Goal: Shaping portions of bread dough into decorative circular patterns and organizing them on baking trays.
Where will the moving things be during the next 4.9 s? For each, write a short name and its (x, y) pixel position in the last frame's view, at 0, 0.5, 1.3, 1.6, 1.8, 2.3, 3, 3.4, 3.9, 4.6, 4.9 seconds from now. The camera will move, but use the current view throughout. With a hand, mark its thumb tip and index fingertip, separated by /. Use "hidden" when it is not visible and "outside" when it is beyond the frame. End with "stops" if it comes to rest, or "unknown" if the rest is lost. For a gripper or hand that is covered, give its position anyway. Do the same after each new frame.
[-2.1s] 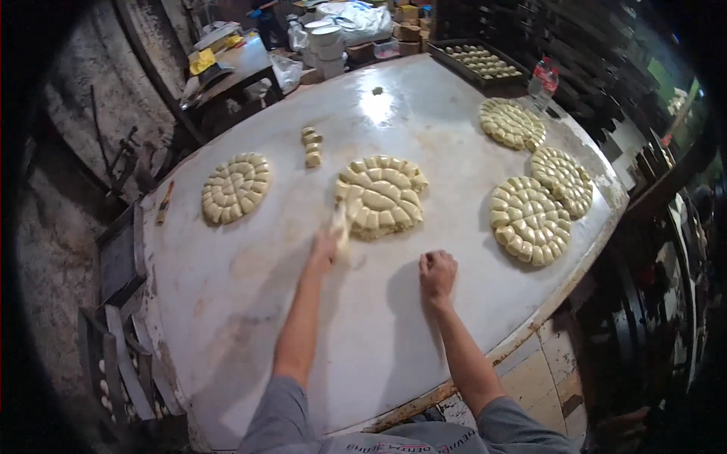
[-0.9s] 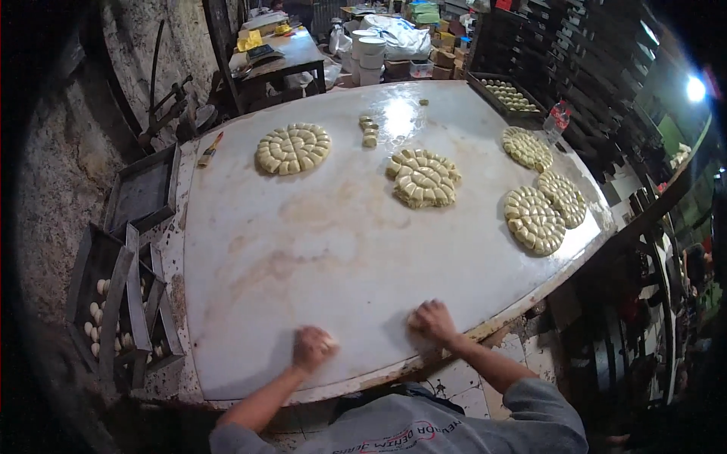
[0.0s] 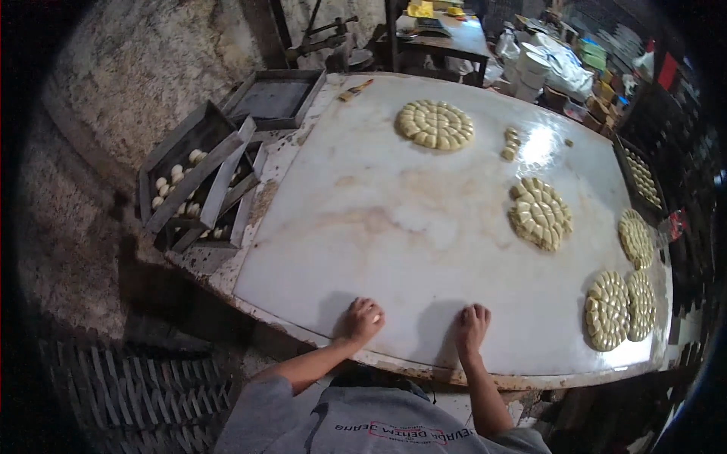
dough ball: (373, 316) (336, 291) (215, 218) (179, 191) stops
dough ball: (467, 319) (360, 262) (168, 139) (190, 169) stops
dough ball: hidden hidden hidden hidden hidden hidden hidden hidden (367, 303) (340, 311) (373, 273)
dough ball: hidden hidden hidden hidden hidden hidden (548, 254) (460, 312) (475, 317) (478, 338) (492, 290)
left hand: (379, 313)/(377, 312) (345, 300)/(346, 290) (185, 193)/(189, 189) (171, 268)/(201, 276) (312, 306)/(318, 288) (381, 251)/(378, 250) (424, 261)/(418, 265) (418, 298)/(427, 294) (360, 301)/(364, 300) (350, 311)/(346, 306) (376, 270)/(374, 269)
right hand: (462, 315)/(467, 312) (504, 323)/(510, 315) (171, 144)/(178, 129) (281, 193)/(286, 188) (412, 290)/(420, 290) (559, 263)/(562, 270) (558, 252)/(562, 256) (465, 318)/(463, 309) (480, 319)/(481, 310) (475, 337)/(479, 333) (492, 288)/(496, 286)

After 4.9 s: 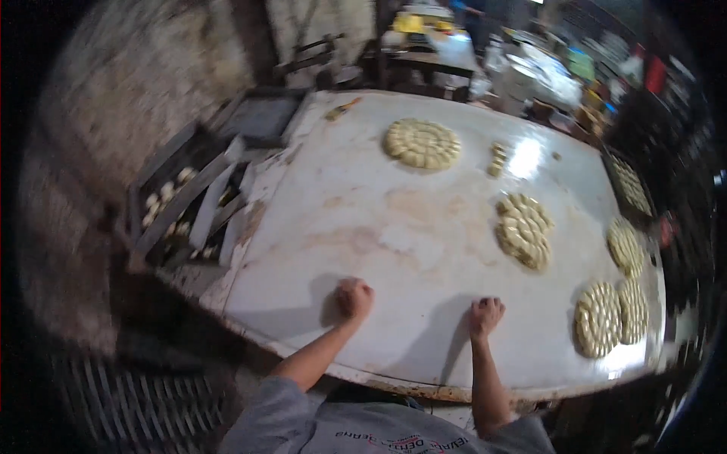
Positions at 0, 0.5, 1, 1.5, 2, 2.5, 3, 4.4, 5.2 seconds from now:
dough ball: (362, 292) (339, 301) (146, 199) (155, 204) stops
dough ball: (482, 306) (431, 288) (354, 258) (207, 151) (200, 160) stops
dough ball: hidden hidden hidden hidden hidden hidden (476, 233) (313, 296) (304, 303)
dough ball: hidden hidden hidden hidden hidden hidden hidden (484, 337) (496, 316)
left hand: (365, 290)/(364, 288) (337, 305)/(334, 293) (141, 202)/(141, 193) (155, 301)/(175, 300) (323, 319)/(340, 297) (483, 204)/(477, 187) (473, 231)/(461, 232) (323, 294)/(318, 293) (305, 310)/(308, 302)
right hand: (481, 305)/(485, 303) (502, 323)/(506, 322) (359, 254)/(361, 242) (202, 140)/(212, 130) (472, 345)/(474, 344) (541, 297)/(544, 297) (542, 294)/(544, 294) (480, 329)/(487, 326) (485, 317)/(490, 316)

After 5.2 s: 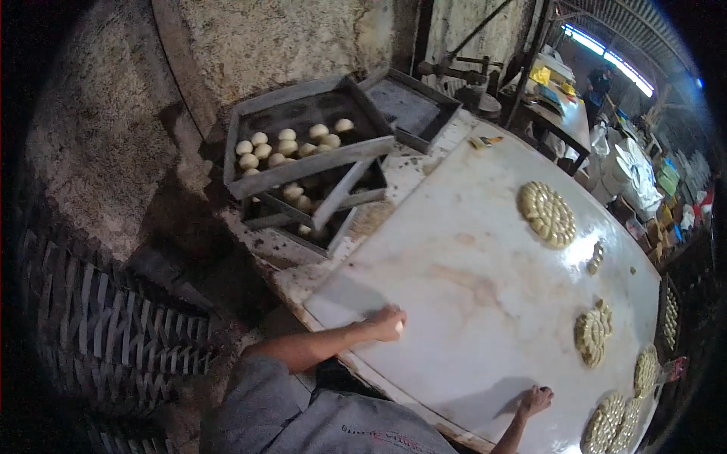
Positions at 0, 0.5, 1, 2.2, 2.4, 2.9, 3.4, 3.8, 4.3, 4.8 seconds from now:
dough ball: (399, 326) (265, 120) (270, 123) stops
dough ball: (542, 393) (455, 269) (362, 133) stops
dough ball: hidden hidden hidden (598, 304) (580, 267) (500, 313) (447, 312) (461, 315) (426, 301) (404, 293)
dough ball: hidden hidden hidden hidden hidden hidden (527, 381) (535, 388) (547, 392) (558, 402)
left hand: (396, 332)/(400, 325) (270, 125)/(269, 120) (309, 310)/(347, 305) (598, 314)/(596, 298) (586, 259)/(583, 258) (502, 316)/(506, 308) (451, 312)/(456, 306) (471, 325)/(466, 316) (431, 299)/(429, 299) (406, 297)/(404, 295)
right hand: (534, 390)/(537, 390) (440, 267)/(448, 251) (395, 146)/(407, 137) (586, 383)/(583, 386) (588, 375)/(586, 378) (556, 375)/(554, 375) (528, 384)/(530, 375) (531, 382)/(545, 381) (549, 386)/(552, 387) (559, 396)/(559, 397)

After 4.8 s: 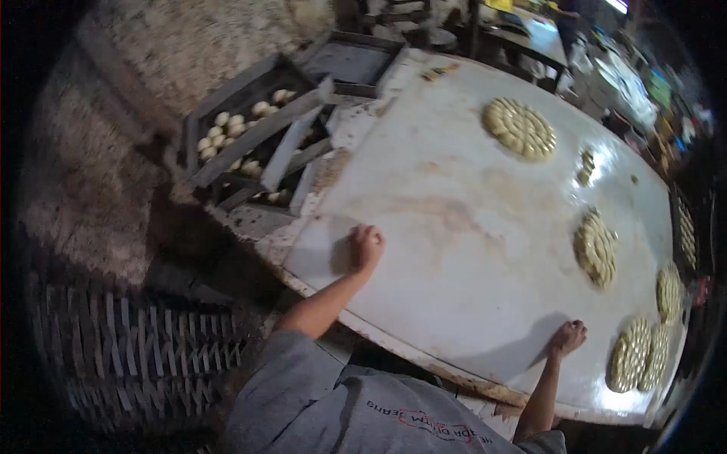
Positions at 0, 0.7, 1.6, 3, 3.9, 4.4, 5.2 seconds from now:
dough ball: (376, 238) (236, 99) hidden hidden hidden hidden (240, 109)
dough ball: (571, 330) (430, 221) hidden hidden hidden hidden (274, 114)
dough ball: hidden hidden hidden (488, 149) (427, 273) (421, 242) (288, 200)
dough ball: hidden hidden hidden (621, 276) (507, 305) (525, 303) (527, 336)
left hand: (379, 242)/(376, 240) (250, 102)/(246, 97) (387, 294)/(391, 272) (480, 134)/(479, 137) (431, 273)/(429, 274) (422, 243)/(421, 243) (288, 209)/(302, 196)
right hand: (571, 324)/(572, 325) (442, 229)/(454, 215) (526, 310)/(531, 313) (626, 270)/(632, 278) (508, 298)/(508, 302) (527, 296)/(529, 300) (518, 339)/(528, 329)

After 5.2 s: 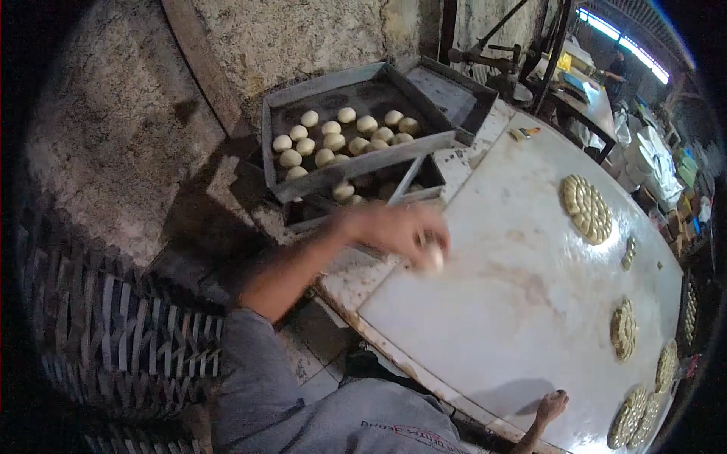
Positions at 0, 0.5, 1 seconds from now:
dough ball: (431, 259) (319, 111) (333, 103)
dough ball: (557, 397) (487, 237) (448, 146)
left hand: (429, 269)/(443, 256) (325, 113)/(327, 97) (296, 279)/(338, 296)
right hand: (549, 399)/(559, 391) (480, 238)/(497, 222) (497, 163)/(505, 161)

